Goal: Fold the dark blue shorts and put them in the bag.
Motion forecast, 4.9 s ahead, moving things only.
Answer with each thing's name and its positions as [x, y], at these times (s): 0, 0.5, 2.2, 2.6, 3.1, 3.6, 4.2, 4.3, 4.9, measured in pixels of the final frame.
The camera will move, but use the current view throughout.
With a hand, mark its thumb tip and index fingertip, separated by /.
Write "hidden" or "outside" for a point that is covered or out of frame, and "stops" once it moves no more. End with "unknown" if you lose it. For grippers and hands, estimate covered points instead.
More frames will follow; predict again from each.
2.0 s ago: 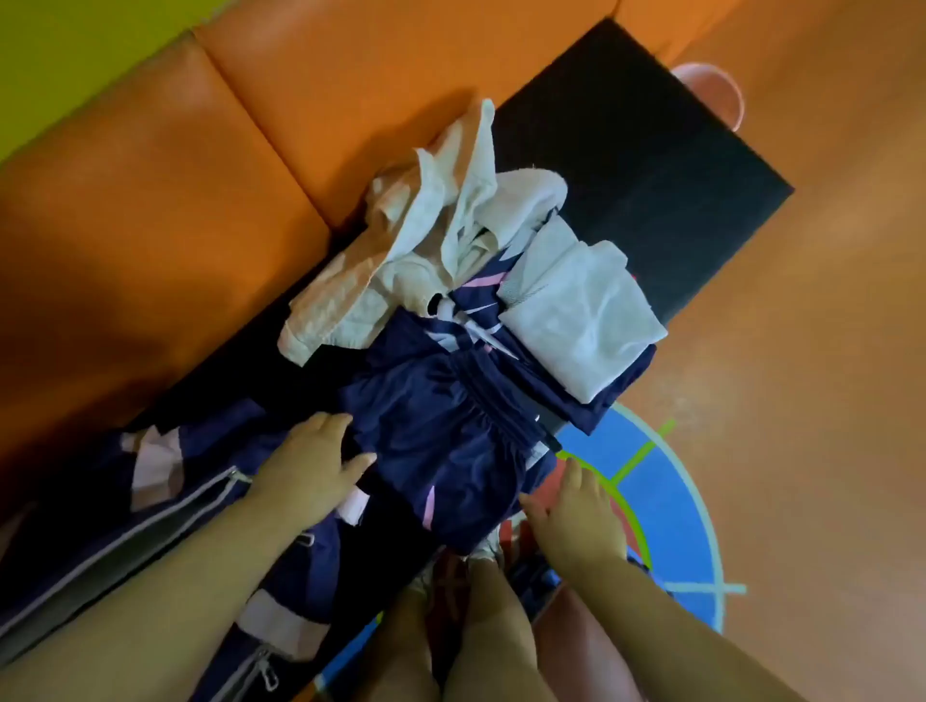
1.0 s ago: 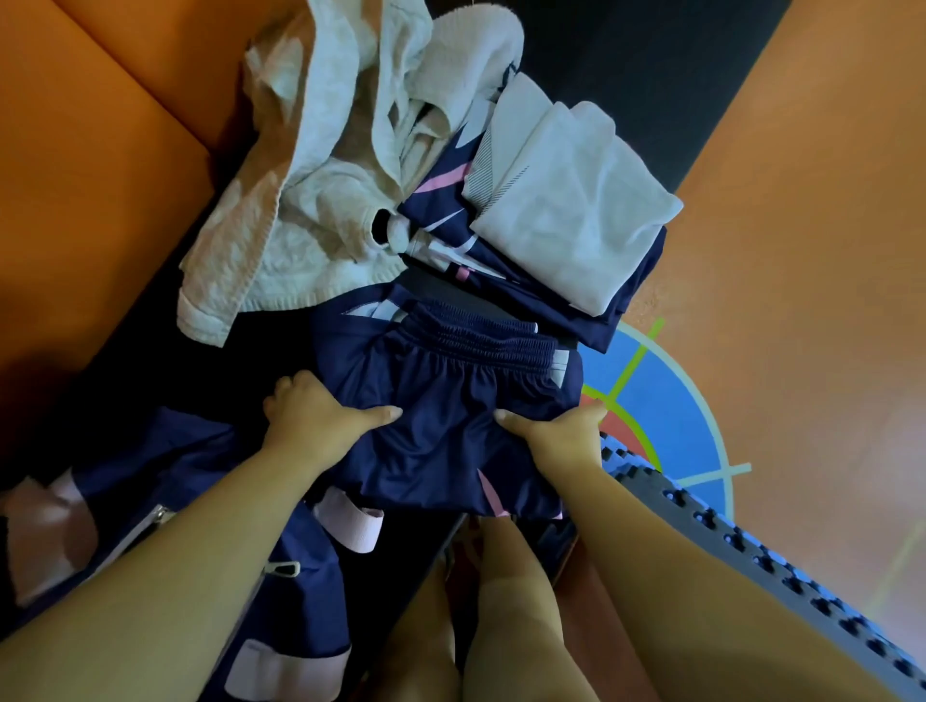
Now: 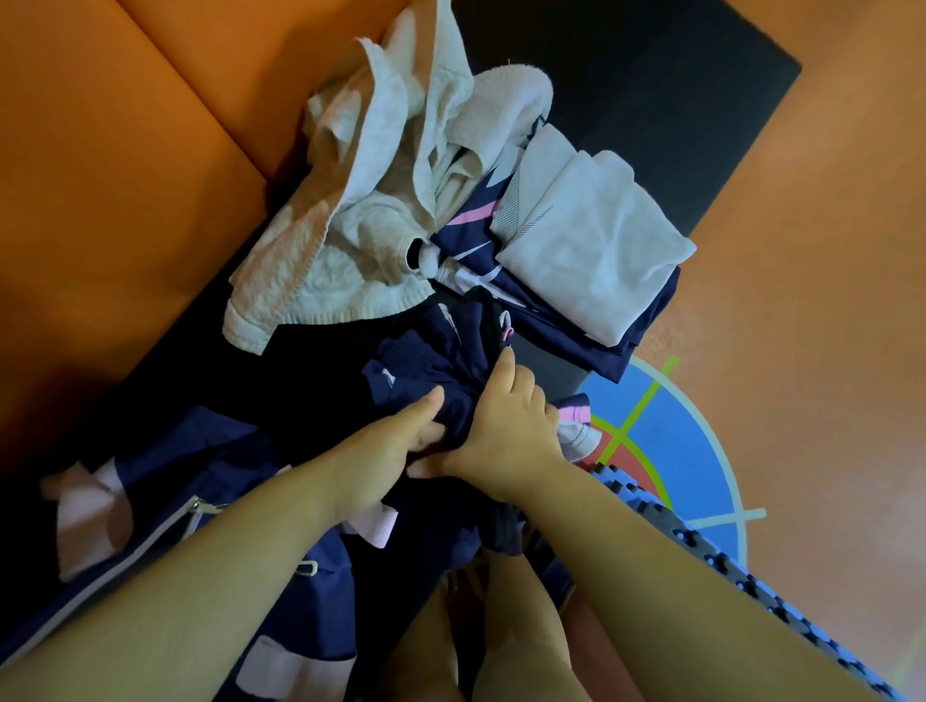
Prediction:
dark blue shorts: [451, 398] [455, 429] outside outside outside outside outside outside outside
navy duffel bag with pink straps: [181, 557] [181, 557] outside [147, 691] [162, 665] outside outside outside outside
left hand: [446, 396]/[461, 427] [428, 503]/[412, 385] outside outside/[107, 688] outside outside outside outside outside
right hand: [405, 467]/[503, 342] [479, 452]/[454, 369] outside outside [296, 673]/[201, 675] outside outside outside outside

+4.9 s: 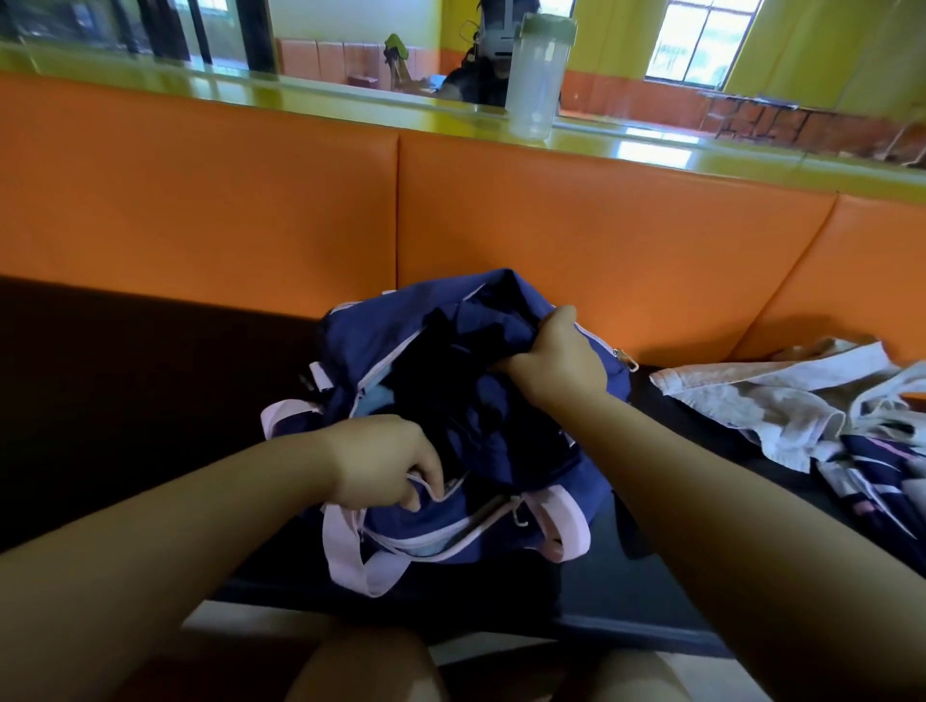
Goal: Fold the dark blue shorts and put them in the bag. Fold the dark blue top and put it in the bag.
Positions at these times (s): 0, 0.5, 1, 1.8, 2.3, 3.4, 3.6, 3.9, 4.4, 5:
dark blue shorts: [470, 398] [455, 350] [469, 378] [467, 430] [465, 452] stops
dark blue and white top: [886, 485] [886, 485] [886, 485] [886, 485] [886, 485] [886, 485] [886, 485] outside outside outside
navy duffel bag with pink straps: [456, 427] [447, 415] [451, 423] [452, 454] [462, 459] [529, 420] stops
left hand: [421, 499]/[445, 489] [424, 495]/[436, 516] [417, 424]/[419, 437] [396, 473]/[445, 333] [457, 510]/[468, 494] [919, 614]/[892, 595] outside outside outside outside
right hand: [505, 355]/[545, 331] [543, 333]/[520, 334] [522, 386]/[523, 347] [541, 458]/[511, 398] [497, 496]/[502, 501] outside outside outside outside outside

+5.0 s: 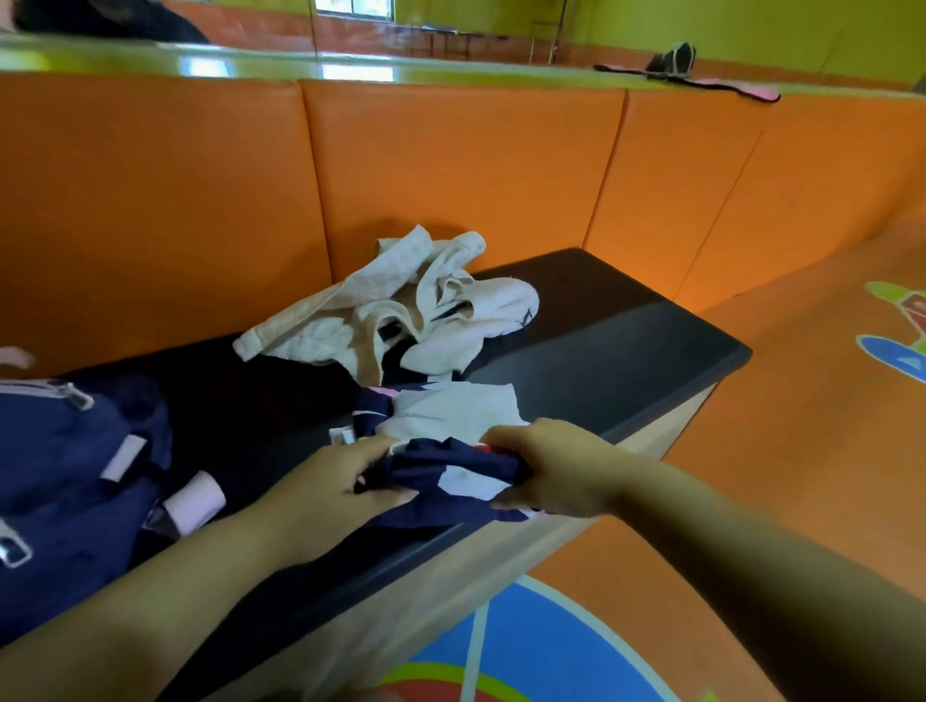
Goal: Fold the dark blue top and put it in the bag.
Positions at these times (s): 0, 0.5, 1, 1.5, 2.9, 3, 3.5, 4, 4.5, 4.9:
dark blue and white top: [441, 456] [440, 445] [442, 452] [439, 474] outside outside outside outside outside outside
navy duffel bag with pink straps: [72, 485] [72, 485] [72, 485] [72, 485] outside outside outside outside outside outside
left hand: [417, 493]/[436, 460] [413, 411]/[399, 404] [411, 411]/[403, 418] [391, 484]/[409, 418] outside outside outside outside outside outside
right hand: [489, 497]/[481, 469] [449, 440]/[447, 378] [449, 433]/[437, 381] [449, 500]/[420, 357] outside outside outside outside outside outside

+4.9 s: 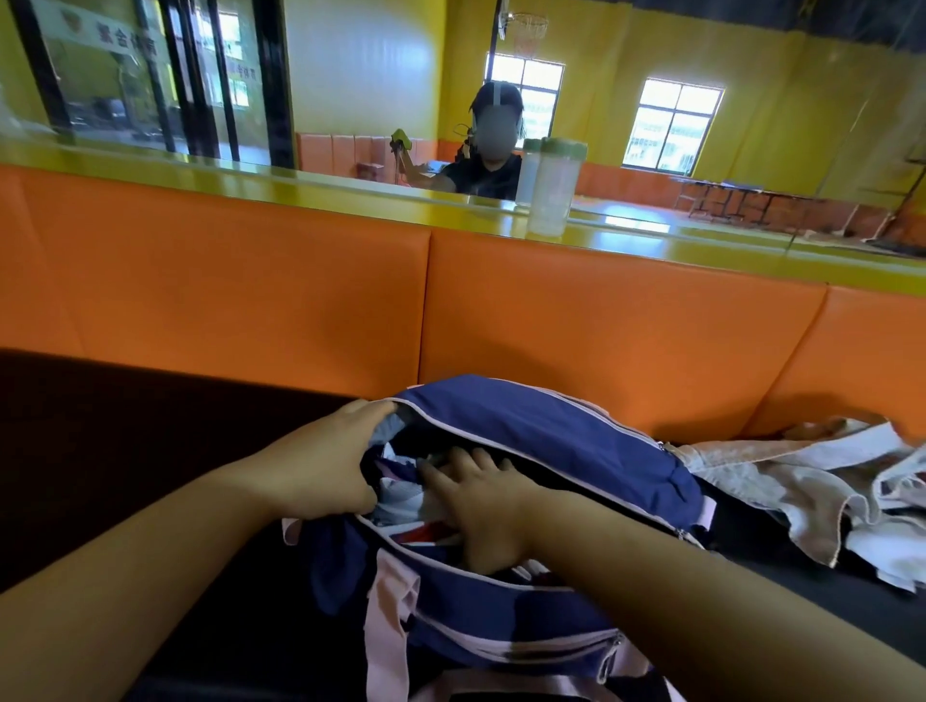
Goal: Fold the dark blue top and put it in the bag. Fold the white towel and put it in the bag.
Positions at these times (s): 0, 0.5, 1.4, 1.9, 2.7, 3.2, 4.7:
dark blue and white top: [420, 507] [448, 520] [513, 501] stops
white towel: [803, 478] [803, 478] [803, 478] [803, 478] [845, 480] [866, 555] outside
navy duffel bag with pink straps: [499, 536] [508, 537] [492, 505] [580, 492] stops
left hand: [373, 494]/[412, 410] [381, 514]/[402, 440] [722, 536]/[697, 530] [836, 501]/[824, 496] [805, 420]/[822, 424] [778, 520]/[783, 518] [816, 315]/[828, 293]
right hand: [452, 554]/[413, 452] [445, 600]/[432, 596] outside/[885, 577] outside outside outside outside

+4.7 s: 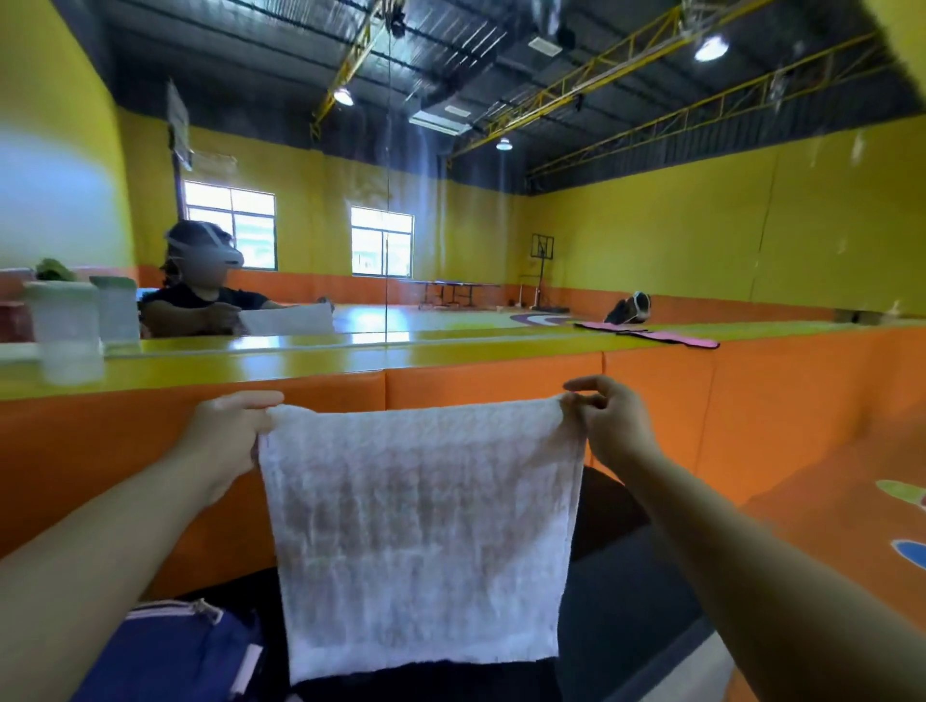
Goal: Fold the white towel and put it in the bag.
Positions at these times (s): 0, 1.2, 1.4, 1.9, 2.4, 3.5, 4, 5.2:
white towel: [422, 536] [458, 627] [452, 647] [444, 631] [445, 664] [449, 660] [458, 656] [450, 643]
left hand: [273, 421]/[286, 398] [270, 394]/[260, 407] [299, 474]/[294, 476] [326, 521]/[325, 522] [395, 601]/[393, 597] outside outside outside
right hand: [576, 397]/[563, 389] [657, 382]/[657, 396] [594, 453]/[597, 462] [525, 492]/[526, 496] [521, 587]/[517, 576] outside [635, 701]/[600, 696] outside

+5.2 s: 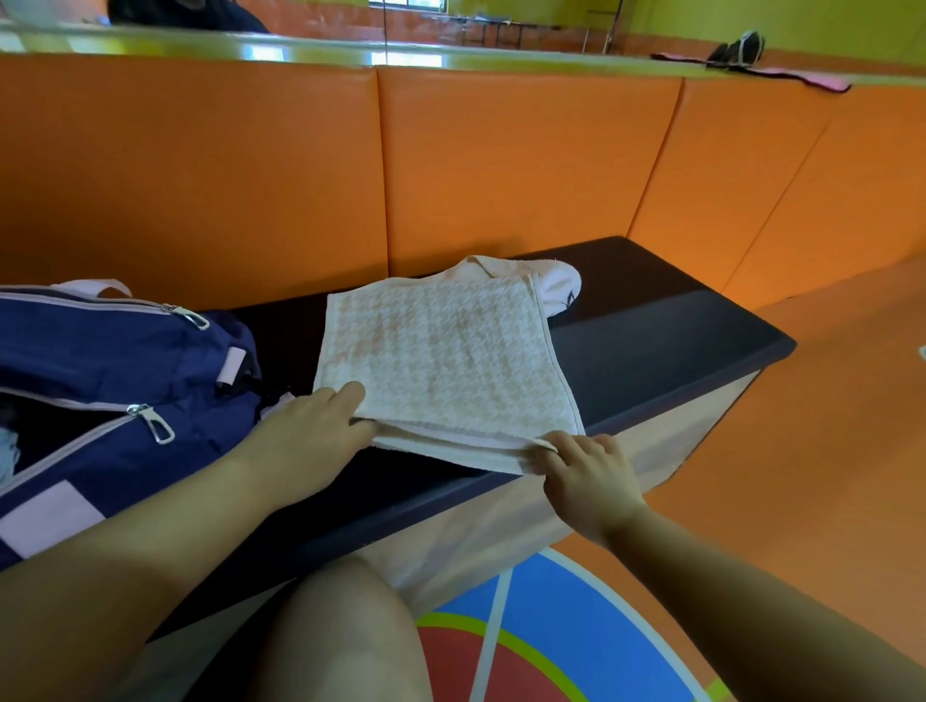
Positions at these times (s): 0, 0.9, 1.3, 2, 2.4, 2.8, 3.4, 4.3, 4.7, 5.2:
white towel: [441, 369] [443, 288] [451, 280] [431, 275] [427, 333] [448, 273] [446, 403] [447, 382] [426, 392] [460, 389]
left hand: [325, 455]/[338, 439] [313, 261]/[256, 247] [236, 64]/[131, 64] [136, 37]/[8, 59] [75, 134]/[138, 112] [270, 23]/[238, 48] [328, 475]/[318, 471] [348, 325]/[332, 336] [358, 350]/[346, 354] [371, 377]/[361, 368]
right hand: [558, 478]/[543, 456] [638, 230]/[656, 228] [706, 8]/[752, 60] outside/[839, 18] [773, 152]/[795, 139] [700, 70]/[702, 104] [643, 429]/[639, 430] [537, 318]/[553, 320] [495, 354]/[507, 322] [486, 413]/[469, 397]

